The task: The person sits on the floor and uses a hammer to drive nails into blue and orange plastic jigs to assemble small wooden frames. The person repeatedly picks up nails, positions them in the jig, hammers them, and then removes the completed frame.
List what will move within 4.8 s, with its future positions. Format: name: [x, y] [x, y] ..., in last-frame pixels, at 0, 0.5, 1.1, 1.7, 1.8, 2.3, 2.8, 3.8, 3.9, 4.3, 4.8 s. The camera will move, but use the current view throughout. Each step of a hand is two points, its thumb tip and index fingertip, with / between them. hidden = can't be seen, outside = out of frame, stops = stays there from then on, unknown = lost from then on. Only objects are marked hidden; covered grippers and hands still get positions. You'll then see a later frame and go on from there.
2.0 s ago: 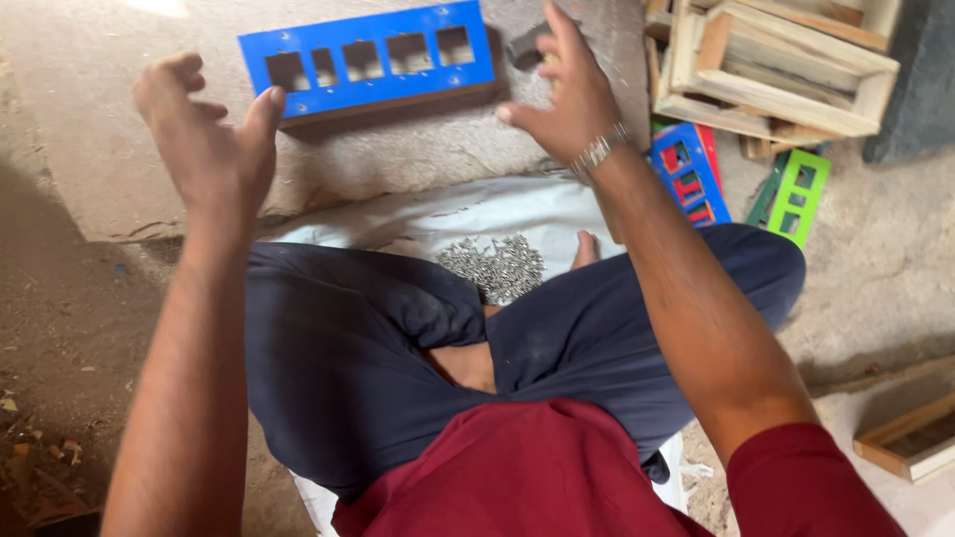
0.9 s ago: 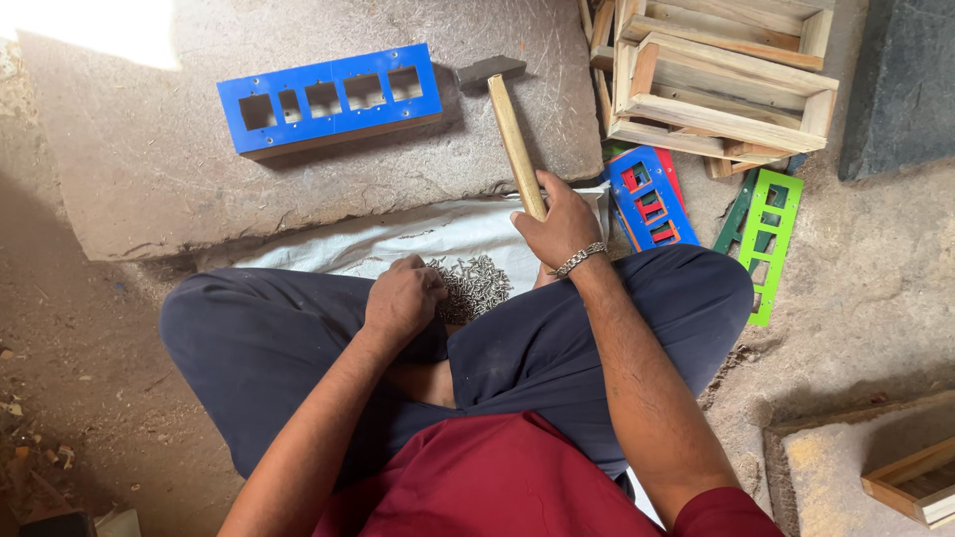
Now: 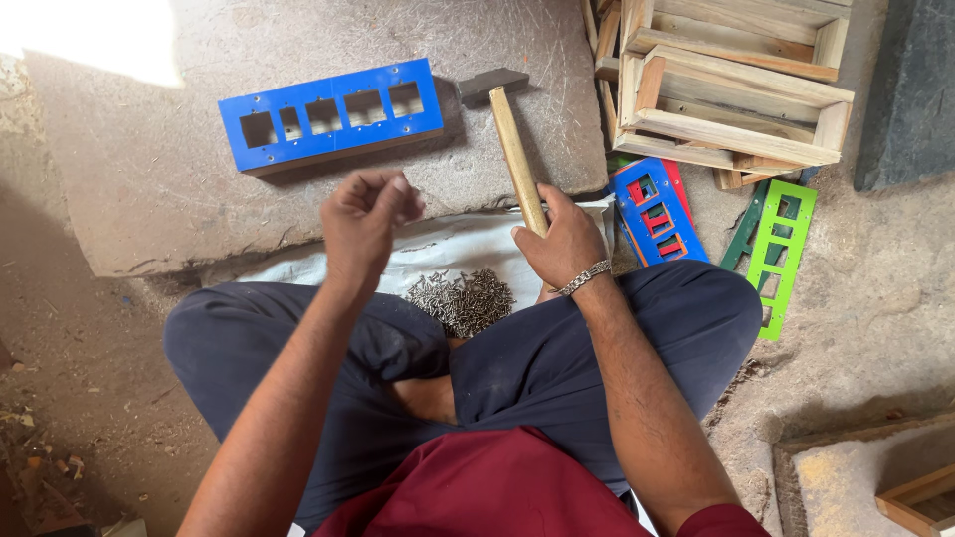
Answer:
hammer with wooden handle: [515, 155] [516, 156] [516, 157] [505, 177] [505, 172] [465, 127] [454, 120] [458, 133] [454, 96] [457, 86] [455, 114]
left hand: [401, 183]/[404, 188] [384, 107]/[391, 104] [388, 66]/[392, 64] [404, 73]/[404, 74] [402, 72]/[404, 74] [396, 73]/[376, 33] [396, 75]/[358, 30] [393, 76]/[344, 17] [381, 78]/[336, 15] [372, 75]/[339, 20] [374, 69]/[345, 25]
right hand: [516, 232]/[539, 186] [517, 234]/[541, 186] [517, 233]/[544, 189] [504, 204]/[493, 192] [495, 215]/[501, 190] [478, 202]/[490, 141] [472, 193]/[482, 129] [472, 198]/[479, 135] [473, 178]/[485, 111] [470, 162]/[476, 101] [471, 187]/[477, 127]

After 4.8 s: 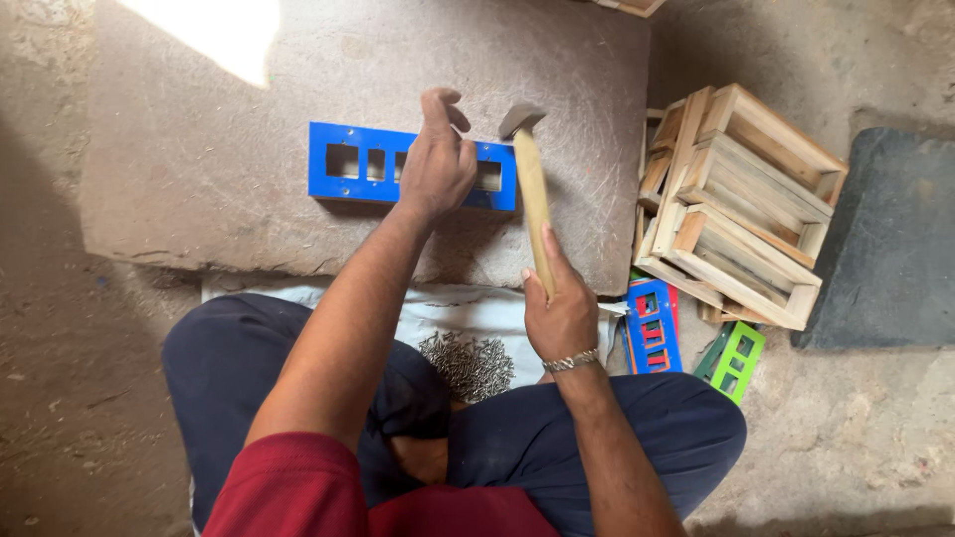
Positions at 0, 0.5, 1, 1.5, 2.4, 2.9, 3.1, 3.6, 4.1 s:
wooden box frame with blue cutout plate: [413, 167] [413, 166] [416, 170] [451, 172] stops
hammer with wooden handle: [534, 206] [576, 245] [581, 280] [581, 277] [584, 286] [584, 282] [584, 285] [586, 284] [527, 272]
left hand: [463, 137]/[453, 93] [466, 138]/[457, 88] [333, 207]/[340, 95] [383, 216]/[385, 92] [475, 369]/[470, 360] [386, 170]/[381, 160] [372, 129]/[377, 118] [387, 126]/[394, 128] [404, 130]/[402, 137]
right hand: [526, 272]/[549, 223] [561, 307]/[597, 256] [573, 308]/[590, 269] [573, 305]/[589, 267] [575, 313]/[589, 273] [575, 309]/[592, 271] [577, 310]/[592, 272] [571, 314]/[595, 275] [521, 335]/[544, 286]

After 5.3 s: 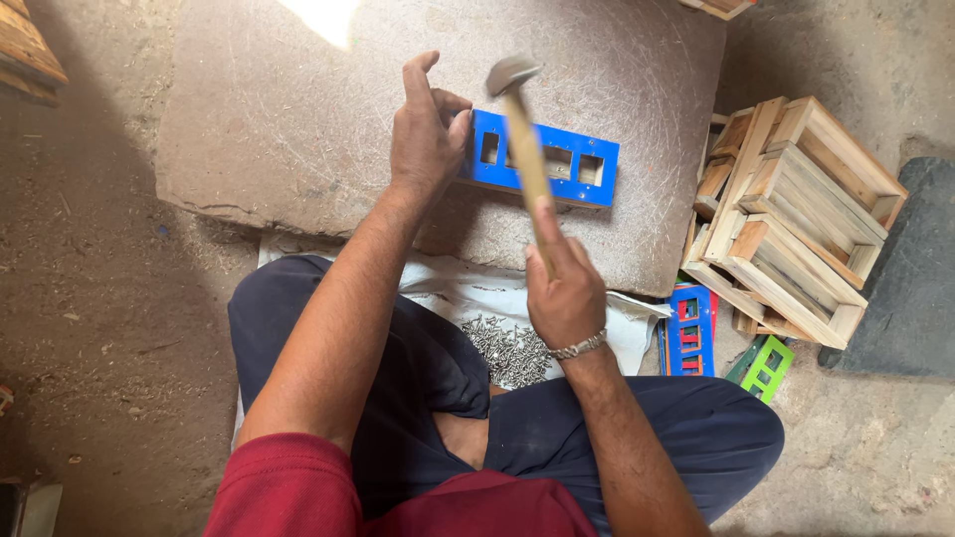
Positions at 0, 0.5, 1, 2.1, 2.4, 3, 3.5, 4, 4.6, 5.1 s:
hammer with wooden handle: [530, 167] [537, 168] [621, 227] [627, 258] [643, 270] [644, 271] [570, 262] [534, 200] [521, 177] [515, 177]
left hand: [466, 108]/[434, 51] [461, 111]/[422, 40] [436, 50]/[431, 44] [451, 56]/[446, 51] [452, 91]/[453, 92] [463, 108]/[460, 105] [473, 111]/[468, 106] [470, 110]/[455, 62] [464, 110]/[443, 58] [465, 112]/[438, 59]
right hand: [528, 254]/[543, 202] [534, 254]/[559, 196] [595, 300]/[631, 253] [593, 300]/[629, 270] [611, 314]/[644, 286] [610, 314]/[648, 279] [560, 327]/[584, 279] [533, 277]/[553, 221] [523, 256]/[540, 199] [520, 260]/[534, 205]

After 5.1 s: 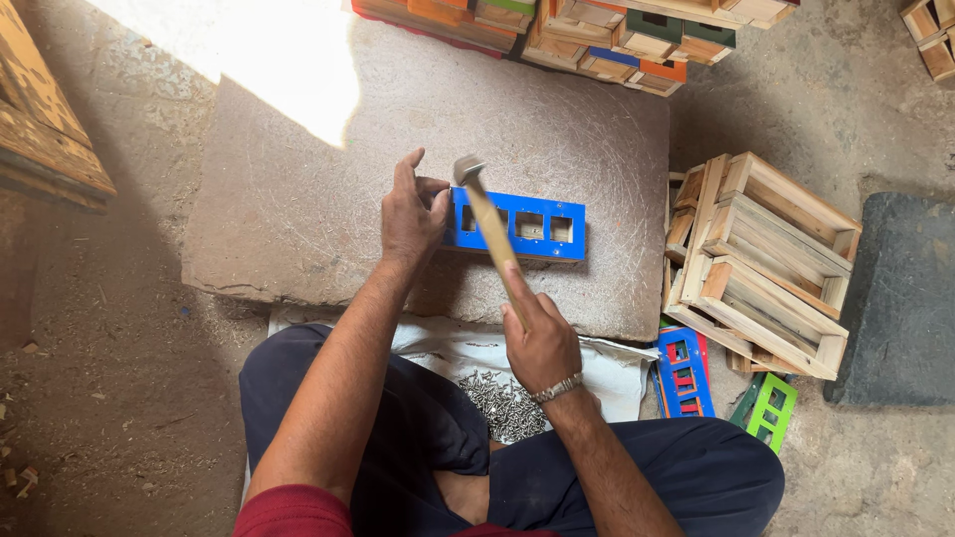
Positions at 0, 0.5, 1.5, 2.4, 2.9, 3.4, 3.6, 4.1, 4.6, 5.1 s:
wooden box frame with blue cutout plate: [500, 224] [500, 224] [496, 222] [472, 231] [492, 219] [495, 214] [496, 217] [500, 217] [502, 218] [466, 222]
hammer with wooden handle: [494, 240] [501, 245] [518, 247] [600, 313] [613, 339] [613, 335] [608, 334] [602, 294] [552, 277] [605, 336]
left hand: [447, 189]/[421, 149] [438, 190]/[405, 141] [425, 183]/[410, 153] [486, 263]/[475, 203] [497, 294]/[475, 251] [467, 254]/[461, 178] [457, 268]/[464, 221] [460, 260]/[446, 226] [457, 241]/[456, 221] [444, 261]/[436, 184]
right hand: [505, 314]/[513, 264] [508, 314]/[521, 260] [519, 311]/[535, 266] [572, 356]/[605, 324] [594, 361]/[619, 326] [596, 362]/[618, 326] [587, 362]/[617, 327] [582, 378]/[622, 343] [544, 358]/[574, 314] [583, 373]/[615, 335]

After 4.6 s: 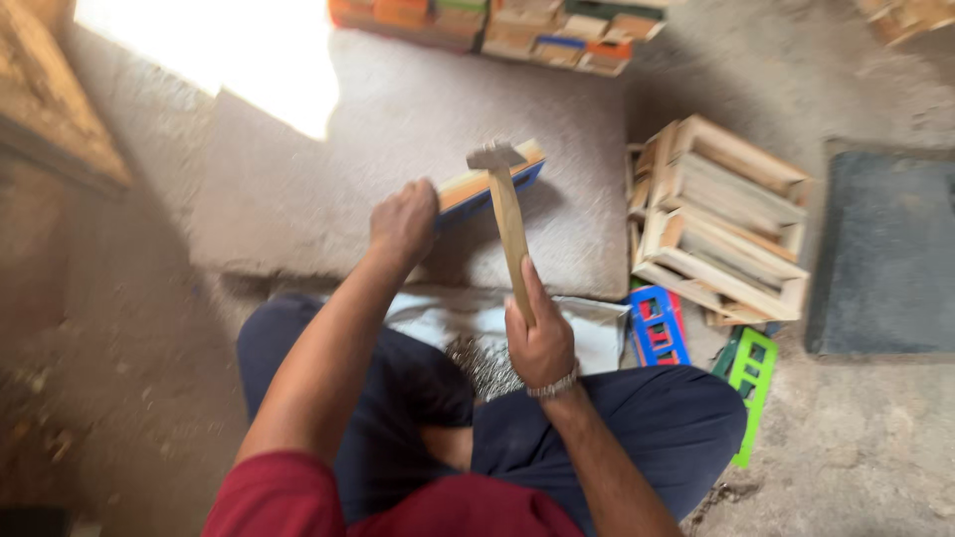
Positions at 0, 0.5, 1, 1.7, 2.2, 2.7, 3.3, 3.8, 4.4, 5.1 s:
wooden box frame with blue cutout plate: [469, 191] [438, 198] [447, 198] [432, 207] stops
hammer with wooden handle: [510, 231] [573, 292] [569, 288] [542, 292] [553, 292] [560, 298] [557, 298] [533, 237] [521, 231] [696, 125]
left hand: [431, 215]/[427, 195] [420, 233]/[409, 167] [442, 234]/[463, 160] [491, 384]/[489, 372] [504, 319]/[506, 311] [482, 177]/[486, 171] [489, 188]/[487, 187] [485, 184]/[485, 156] [485, 184]/[467, 148] [465, 180]/[456, 139]
right hand: [510, 307]/[532, 262] [554, 325]/[584, 293] [551, 315]/[580, 285] [530, 332]/[554, 291] [535, 328]/[563, 292] [551, 316]/[566, 288] [547, 310]/[561, 283] [531, 288]/[549, 246] [523, 285]/[538, 237] [616, 237]/[673, 213]

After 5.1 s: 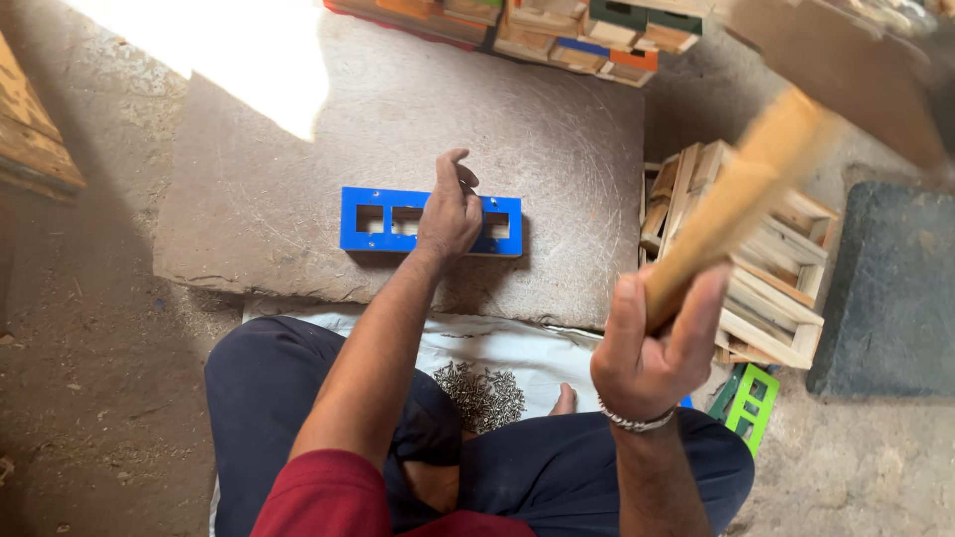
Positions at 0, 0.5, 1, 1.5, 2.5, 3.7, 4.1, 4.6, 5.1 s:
hammer with wooden handle: [746, 182] [609, 192] [545, 239] [521, 245] [562, 330] [566, 333] [569, 334] [496, 295] [435, 248]
left hand: [467, 195]/[460, 149] [467, 191]/[462, 156] [468, 192]/[464, 158] [468, 194]/[463, 158] [465, 403]/[482, 383] [365, 212]/[363, 208] [372, 198]/[374, 190] [385, 197]/[383, 199] [378, 196]/[371, 163]
right hand: [638, 296]/[707, 278] [571, 288]/[606, 254] [531, 295]/[550, 247] [525, 299]/[548, 255] [557, 340]/[559, 314] [565, 342]/[569, 321] [560, 348]/[579, 315] [483, 357]/[516, 308] [437, 306]/[449, 256]

